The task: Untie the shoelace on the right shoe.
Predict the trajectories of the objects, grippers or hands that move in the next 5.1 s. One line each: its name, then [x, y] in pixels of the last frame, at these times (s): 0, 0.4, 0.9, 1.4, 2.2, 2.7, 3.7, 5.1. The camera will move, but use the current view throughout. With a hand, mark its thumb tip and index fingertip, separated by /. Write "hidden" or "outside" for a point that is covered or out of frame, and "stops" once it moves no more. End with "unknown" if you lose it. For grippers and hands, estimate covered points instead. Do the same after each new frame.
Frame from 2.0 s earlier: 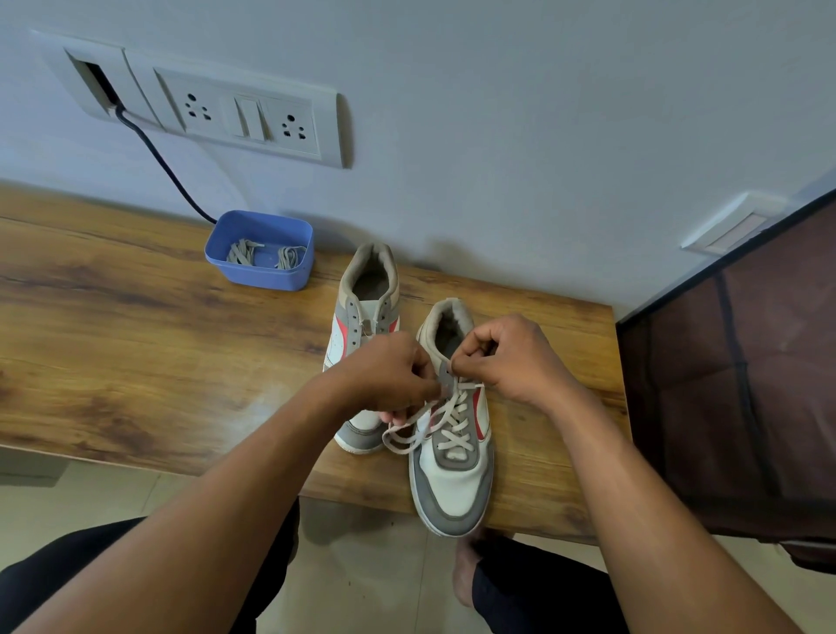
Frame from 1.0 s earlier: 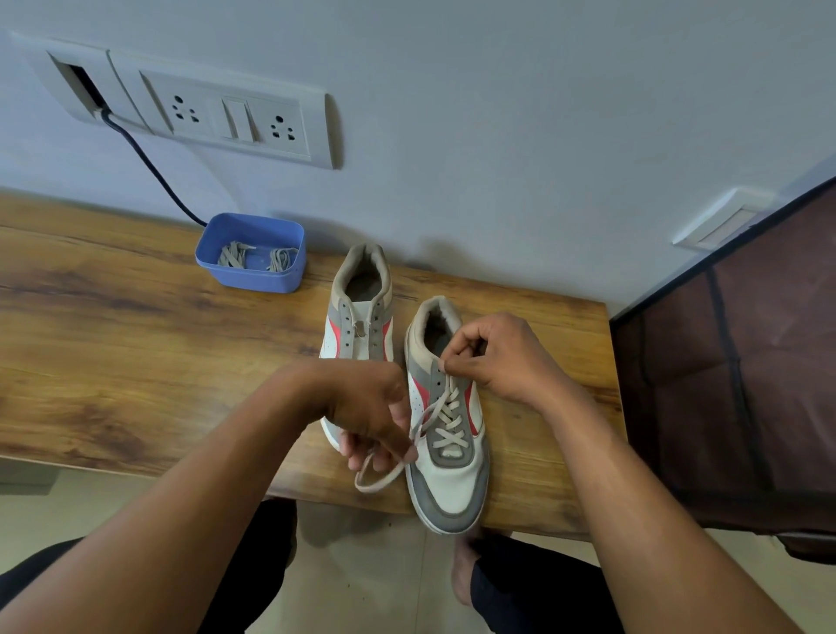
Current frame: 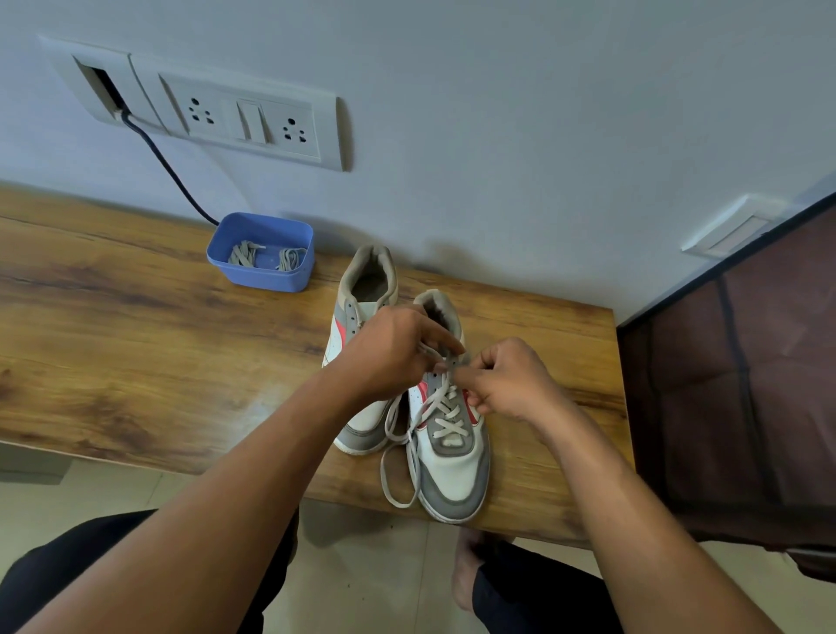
white and grey laced sneaker: [449, 412] [450, 411] [450, 412] [452, 412] [451, 411] [451, 411] [451, 412] [452, 393]
left hand: [441, 364]/[463, 347] [442, 368]/[461, 348] [441, 366]/[460, 348] [443, 366]/[461, 347] [445, 364]/[462, 346] [445, 364]/[462, 346] [445, 364]/[461, 346] [450, 364]/[437, 372]
right hand: [450, 375]/[469, 397] [460, 384]/[470, 393] [465, 384]/[481, 389] [470, 375]/[476, 376] [487, 371]/[489, 370] [473, 379]/[473, 372] [472, 381]/[474, 380] [456, 340]/[472, 346]

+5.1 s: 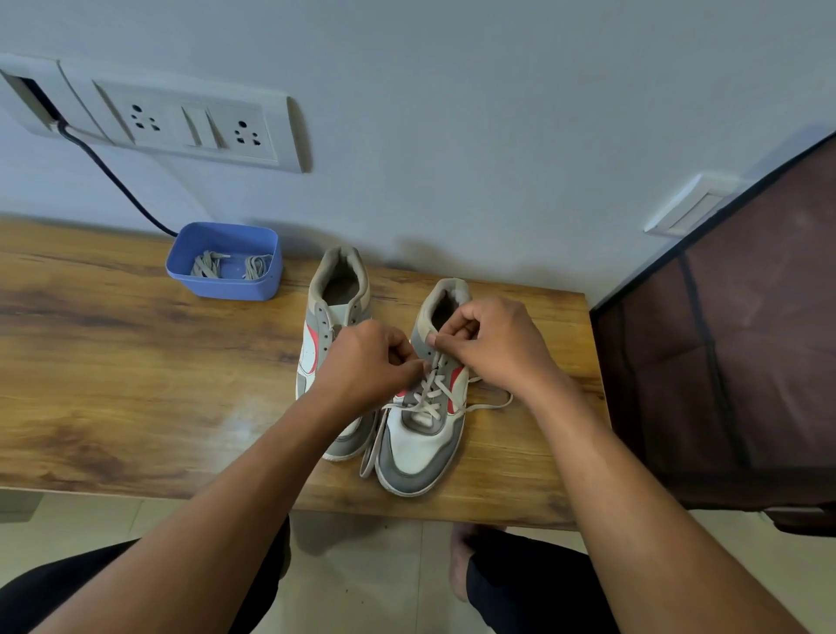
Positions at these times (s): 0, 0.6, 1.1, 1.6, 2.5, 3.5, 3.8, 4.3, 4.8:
off-white shoelace: [426, 397] [426, 401] [425, 402] [423, 405] [420, 410] [416, 416] stops
left hand: [426, 361]/[413, 370] [428, 372]/[418, 381] [410, 384]/[402, 394] [419, 377]/[404, 385] [406, 395]/[397, 404] [411, 394]/[399, 405] [412, 391]/[403, 409] [414, 389]/[400, 406] [401, 387]/[387, 405]
right hand: [430, 336]/[447, 341] [430, 340]/[443, 343] [428, 340]/[441, 344] [425, 343]/[439, 345] [424, 347]/[438, 349] [423, 349]/[436, 351] stops

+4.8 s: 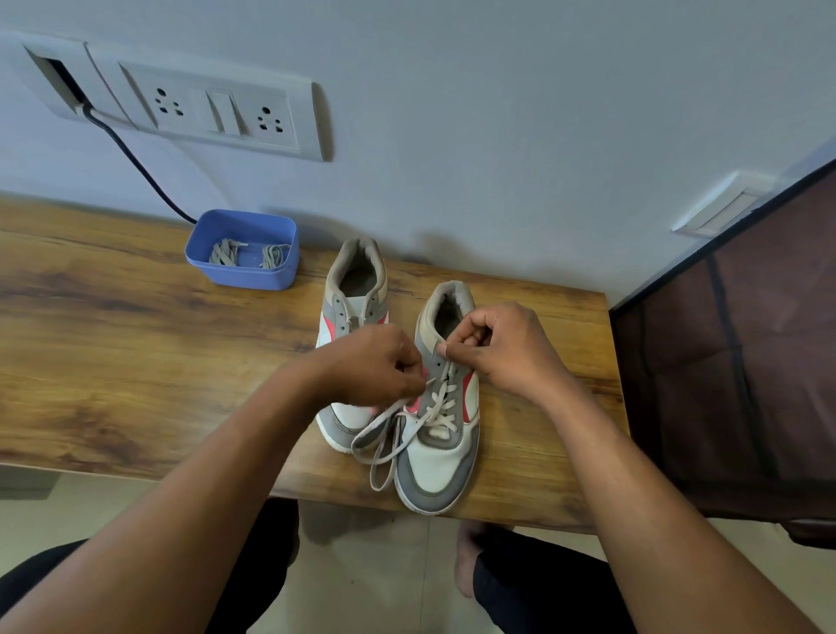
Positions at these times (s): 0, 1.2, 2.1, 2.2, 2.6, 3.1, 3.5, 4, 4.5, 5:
white and grey laced sneaker: [441, 399] [446, 383] stops
off-white shoelace: [431, 416] [439, 400] [444, 394] stops
left hand: [418, 381]/[404, 399] [428, 351]/[454, 325] [435, 350]/[453, 322] [435, 350]/[453, 322] [436, 351]/[454, 322] [435, 352]/[452, 323] [435, 351]/[453, 322] [435, 351]/[453, 323] [424, 346]/[452, 323] [423, 348]/[451, 322]
right hand: [440, 349]/[454, 351] [452, 362]/[466, 379] [466, 357]/[475, 361] [459, 360]/[466, 360] [463, 363]/[464, 357] [480, 350]/[483, 349] [478, 354]/[482, 353] [461, 367]/[462, 363] [484, 347]/[486, 350] [470, 358]/[475, 354]

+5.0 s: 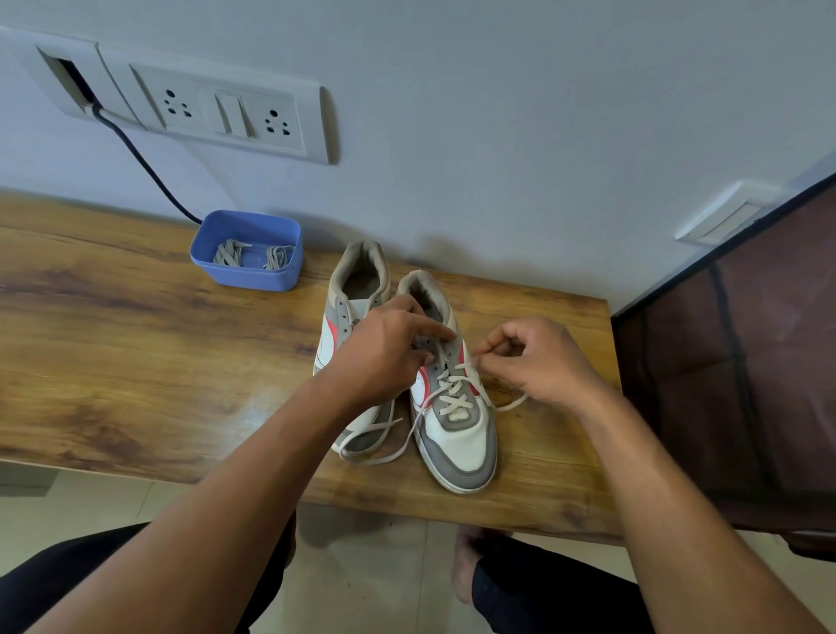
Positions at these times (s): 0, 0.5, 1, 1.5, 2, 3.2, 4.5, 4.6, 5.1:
off-white shoelace: [451, 396] [451, 396] [452, 396] [444, 403] [445, 401] [442, 402] [441, 408] stops
left hand: [425, 352]/[453, 327] [427, 353]/[454, 326] [432, 366]/[427, 366] [438, 392]/[430, 388] [441, 370]/[434, 379] [434, 380]/[419, 388] [435, 387]/[413, 400] [432, 382]/[415, 395] [430, 397]/[409, 409]
right hand: [472, 363]/[477, 359] [502, 361]/[510, 364] [462, 363]/[444, 318] [466, 362]/[473, 331] [450, 344]/[464, 340] [448, 341]/[460, 341] [447, 346]/[458, 344] stops

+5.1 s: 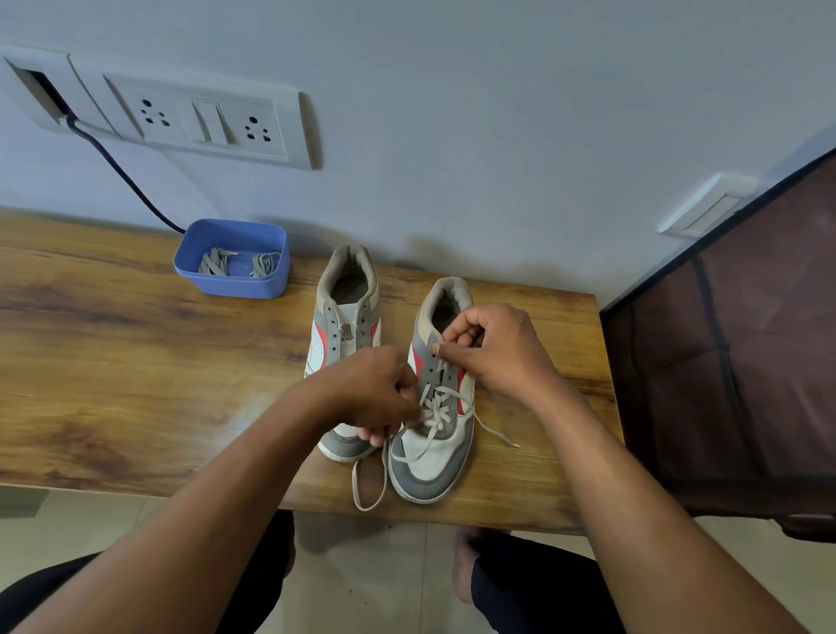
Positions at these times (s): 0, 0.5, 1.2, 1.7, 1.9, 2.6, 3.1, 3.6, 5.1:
off-white shoelace: [432, 413] [430, 415] [429, 415] [427, 415] [426, 415] [429, 414] [439, 401] stops
left hand: [423, 399]/[402, 412] [428, 388]/[409, 402] [422, 393]/[400, 404] [412, 404]/[397, 415] [419, 393]/[401, 401] [408, 411]/[388, 424] [426, 355]/[453, 331] [437, 361]/[453, 338] [437, 365]/[450, 343]
right hand: [436, 350]/[447, 347] [438, 348]/[447, 346] [437, 349]/[447, 347] [436, 351]/[447, 347] [435, 351]/[446, 348] [430, 343]/[430, 334] [445, 365]/[463, 376] [448, 379]/[475, 394] [457, 379]/[459, 372]

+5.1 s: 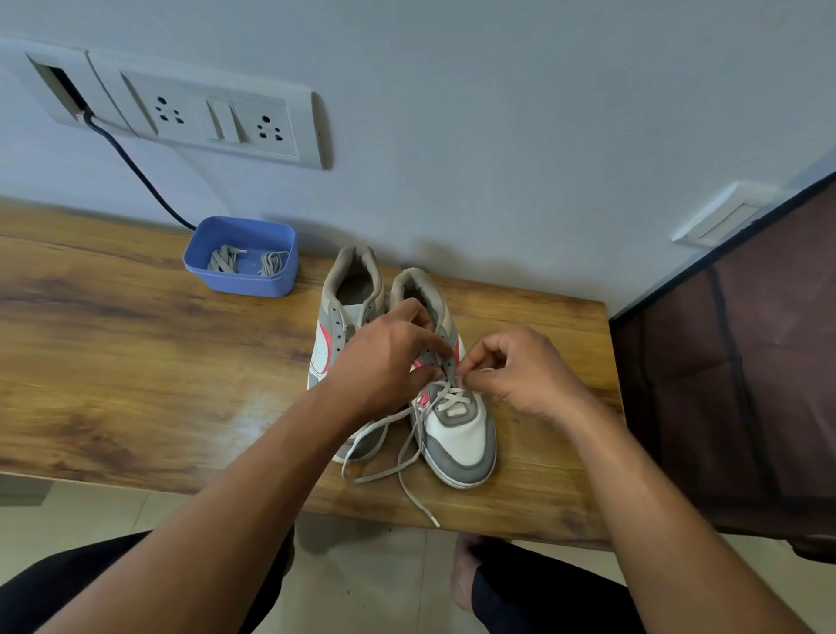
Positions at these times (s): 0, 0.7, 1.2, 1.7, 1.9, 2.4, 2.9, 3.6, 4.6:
left hand: [442, 369]/[455, 347] [430, 380]/[454, 348] [428, 370]/[455, 345] [430, 371]/[455, 346] [431, 370]/[454, 346] [428, 369]/[455, 343] [411, 354]/[434, 339] [434, 378]/[420, 388] [426, 391]/[415, 398]
right hand: [461, 384]/[464, 377] [467, 379]/[470, 374] [487, 359]/[492, 358] [470, 374]/[473, 370] [485, 360]/[491, 359] [504, 370]/[512, 369] [463, 361]/[461, 322] [446, 346]/[460, 324] [446, 349]/[456, 333]

